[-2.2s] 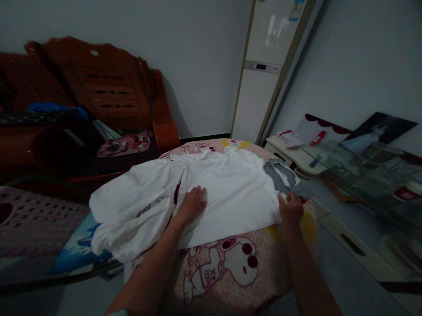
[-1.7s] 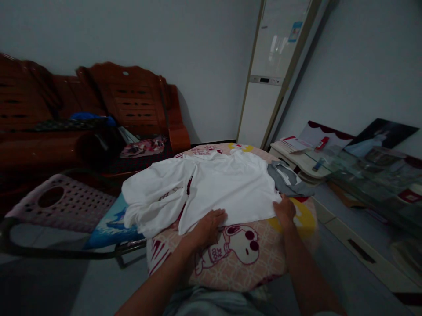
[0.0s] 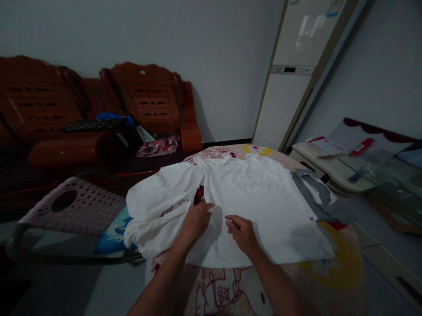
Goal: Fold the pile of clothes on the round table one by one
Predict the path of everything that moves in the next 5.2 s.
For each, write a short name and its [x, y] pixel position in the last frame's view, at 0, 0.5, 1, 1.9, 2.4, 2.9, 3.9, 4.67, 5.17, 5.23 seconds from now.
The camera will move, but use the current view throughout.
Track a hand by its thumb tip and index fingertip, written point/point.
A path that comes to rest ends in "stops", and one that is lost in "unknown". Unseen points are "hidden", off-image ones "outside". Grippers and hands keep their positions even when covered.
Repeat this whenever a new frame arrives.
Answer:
plain white T-shirt: [251, 202] [260, 201] [263, 202] [268, 201] [268, 200] [269, 201] [265, 200] stops
left hand: [210, 214]/[215, 206] [217, 187]/[217, 177] [211, 173]/[210, 168] [231, 171]/[238, 168] [237, 180]/[244, 177] [235, 170]/[241, 171] [233, 227]/[231, 207] [258, 234]/[260, 217] [266, 255]/[268, 228] [266, 255]/[268, 228]
right hand: [227, 222]/[223, 219] [228, 220]/[229, 206] [222, 222]/[221, 223] [247, 227]/[255, 230] [251, 235]/[243, 222] [251, 235]/[242, 223] [255, 247]/[248, 232] [260, 244]/[256, 235] [314, 223]/[315, 222] [317, 226]/[314, 224]

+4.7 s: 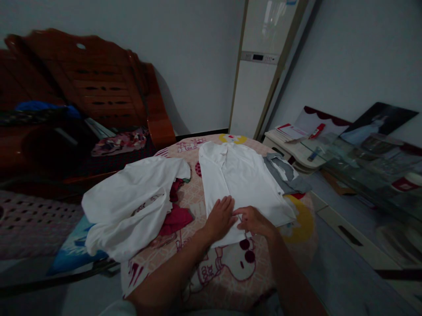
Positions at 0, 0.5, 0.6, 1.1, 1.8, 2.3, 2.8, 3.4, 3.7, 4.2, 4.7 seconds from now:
plain white T-shirt: [239, 184] [240, 184] [240, 184] [235, 184] [234, 188] [229, 188] stops
left hand: [236, 216]/[237, 200] [244, 232]/[245, 209] [244, 232]/[245, 209] [248, 210]/[255, 200] [250, 216]/[258, 214] [250, 214]/[258, 212] [250, 212]/[257, 211] [251, 213]/[255, 216] stops
right hand: [238, 224]/[234, 217] [281, 198]/[282, 197] [284, 200]/[281, 199] [251, 213]/[252, 219] [254, 156]/[252, 156] [230, 165]/[227, 164] [250, 163]/[247, 167] [245, 164]/[241, 165] [245, 169]/[242, 171] [269, 155]/[269, 152] [240, 152]/[243, 150]

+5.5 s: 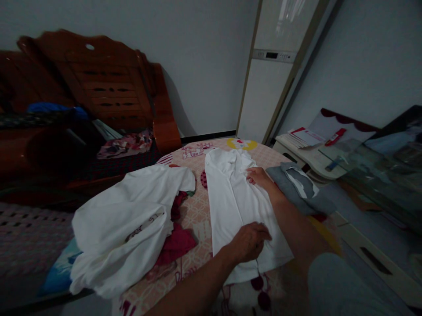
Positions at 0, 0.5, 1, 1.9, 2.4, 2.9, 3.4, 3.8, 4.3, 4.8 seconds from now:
plain white T-shirt: [238, 200] [240, 200] [239, 199] [239, 201] [238, 202] [239, 201] [241, 203] [243, 204] [243, 204] [241, 208]
left hand: [261, 242]/[274, 241] [276, 247]/[273, 248] [255, 211]/[261, 207] [259, 188]/[264, 184] [266, 203]/[268, 193] [264, 213]/[264, 196] [257, 285]/[260, 254] [240, 275]/[252, 262] [242, 271]/[250, 264] [230, 281]/[245, 273]
right hand: [249, 175]/[246, 174] [285, 202]/[281, 201] [280, 212]/[283, 218] [281, 216]/[281, 217] [270, 217]/[264, 213] [270, 216]/[265, 209] [277, 233]/[269, 231] [285, 267]/[268, 246] [288, 260]/[274, 255] [291, 256]/[278, 252]

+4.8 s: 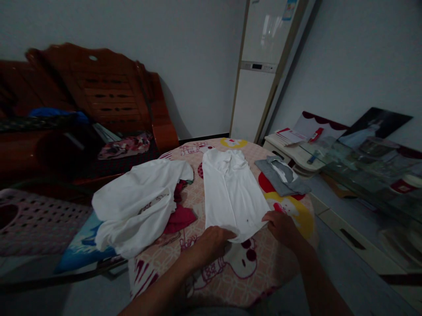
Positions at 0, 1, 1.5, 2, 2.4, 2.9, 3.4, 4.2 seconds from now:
plain white T-shirt: [232, 190] [229, 176] [226, 200] [226, 204] [221, 204] [222, 205] [226, 207] [226, 207]
left hand: [223, 244]/[235, 239] [216, 204]/[223, 197] [210, 223]/[217, 217] unknown
right hand: [272, 224]/[262, 223] [256, 201]/[247, 194] [250, 223]/[246, 225] [237, 175]/[232, 172] [226, 180]/[222, 177] [237, 173]/[237, 169] [257, 174]/[256, 174] [251, 168]/[250, 168]

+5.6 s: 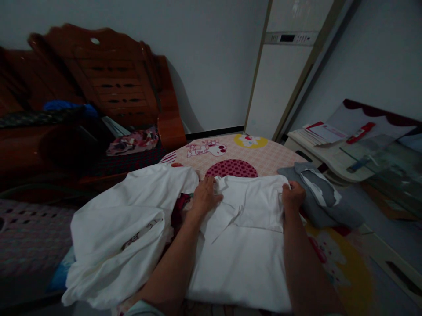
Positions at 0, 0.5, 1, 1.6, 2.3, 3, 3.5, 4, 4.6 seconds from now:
left hand: [216, 193]/[215, 182] [206, 170]/[207, 169] [209, 167]/[211, 163] [208, 162]/[212, 160] [214, 172]/[217, 162] [224, 208]/[218, 210] [219, 180]/[213, 190] [218, 183]/[219, 183] [206, 184]/[209, 182]

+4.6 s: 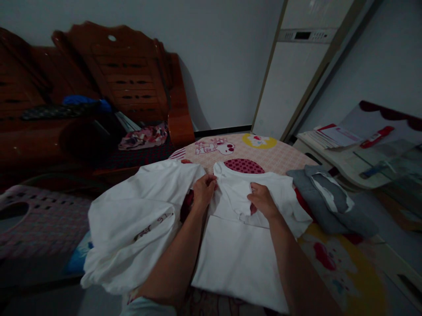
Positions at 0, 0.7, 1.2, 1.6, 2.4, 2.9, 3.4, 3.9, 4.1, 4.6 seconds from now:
left hand: [214, 182]/[217, 180] [222, 190]/[226, 181] [220, 189]/[221, 180] [220, 188]/[221, 180] [217, 164]/[220, 160] [232, 181]/[233, 173] [242, 202]/[245, 201] [247, 213]/[251, 212] [247, 214]/[253, 215] [251, 227]/[255, 231]
right hand: [251, 197]/[248, 194] [248, 190]/[250, 187] [255, 185]/[256, 186] [260, 189]/[259, 188] [260, 190]/[258, 188] [259, 191]/[257, 186] [269, 184]/[265, 181] [264, 193]/[259, 186] [265, 190]/[258, 185] [262, 187]/[257, 183]

